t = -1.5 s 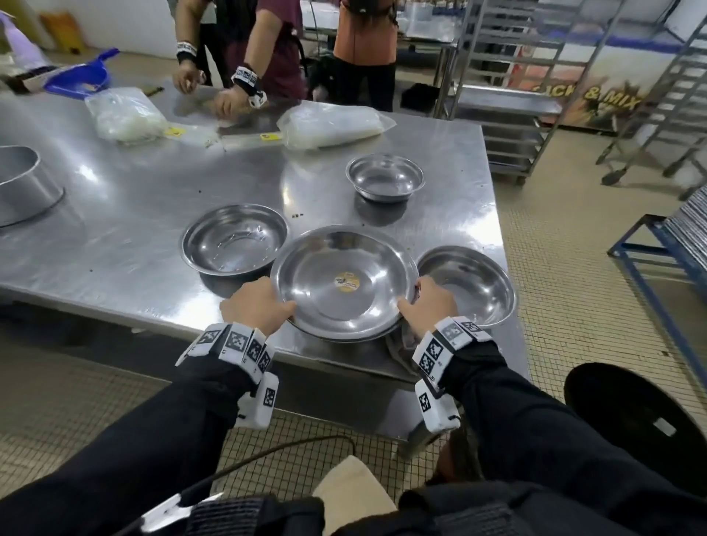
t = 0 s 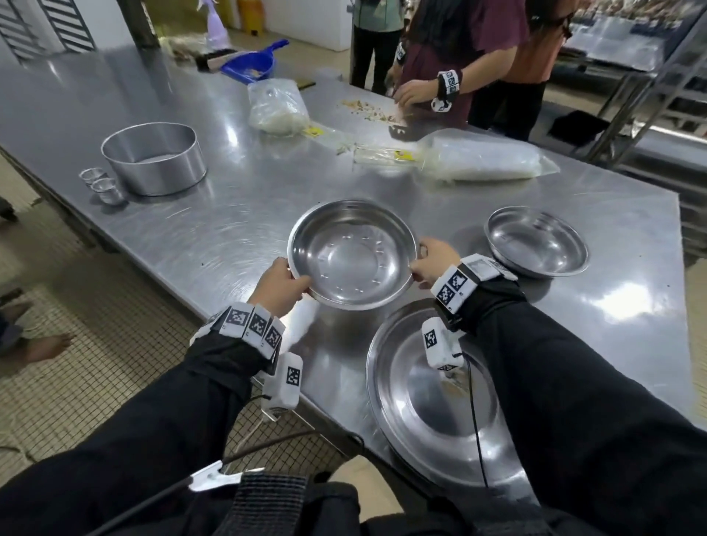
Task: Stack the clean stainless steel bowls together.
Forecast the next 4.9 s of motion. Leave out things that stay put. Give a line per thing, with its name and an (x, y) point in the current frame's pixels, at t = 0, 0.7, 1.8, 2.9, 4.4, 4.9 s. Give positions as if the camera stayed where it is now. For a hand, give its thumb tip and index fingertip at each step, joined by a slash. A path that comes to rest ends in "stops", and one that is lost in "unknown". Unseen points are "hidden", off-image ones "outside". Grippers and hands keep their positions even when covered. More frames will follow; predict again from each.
medium steel bowl: (352, 254) (461, 389) (460, 383) stops
shallow steel bowl: (537, 242) (537, 242) (537, 242) (568, 254) (462, 380) (458, 379)
left hand: (307, 281)/(301, 275) (391, 372)/(376, 358) (494, 242)/(477, 250) (505, 252)/(498, 255) (446, 378)/(434, 354) (617, 506)/(577, 497)
right hand: (410, 272)/(409, 262) (535, 431)/(534, 418) (582, 275)/(579, 284) (624, 309)/(624, 313) (589, 433)/(598, 406) outside

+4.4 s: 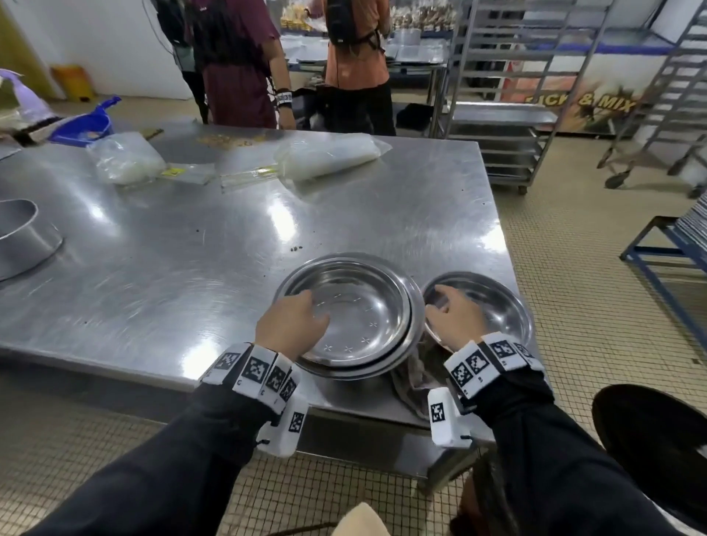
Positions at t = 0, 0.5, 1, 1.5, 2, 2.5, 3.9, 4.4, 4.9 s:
large steel bowl: (349, 317) (349, 317) (349, 317) (349, 317) (349, 317) (347, 317) outside (367, 469) (374, 454)
medium steel bowl: (345, 316) (345, 316) (345, 316) (345, 316) (345, 316) (345, 315) outside (367, 465) (374, 452)
shallow steel bowl: (345, 312) (340, 312) (340, 312) (340, 312) (340, 312) (345, 314) outside (367, 465) (374, 451)
small steel bowl: (479, 312) (479, 317) (481, 316) (439, 282) (339, 311) (347, 312) (333, 534) (367, 461) (374, 446)
left hand: (325, 311)/(315, 301) (463, 344)/(446, 356) (466, 344)/(442, 339) (390, 294)/(375, 282) (292, 318)/(277, 313) (303, 328)/(277, 297) outside (346, 480)/(320, 458) (350, 456)/(330, 437)
right hand: (430, 305)/(435, 287) (535, 323)/(541, 307) (528, 338)/(528, 323) (494, 300)/(489, 285) (386, 324)/(387, 314) (391, 336)/(420, 313) outside/(410, 505) (393, 470)/(405, 458) (400, 456)/(415, 443)

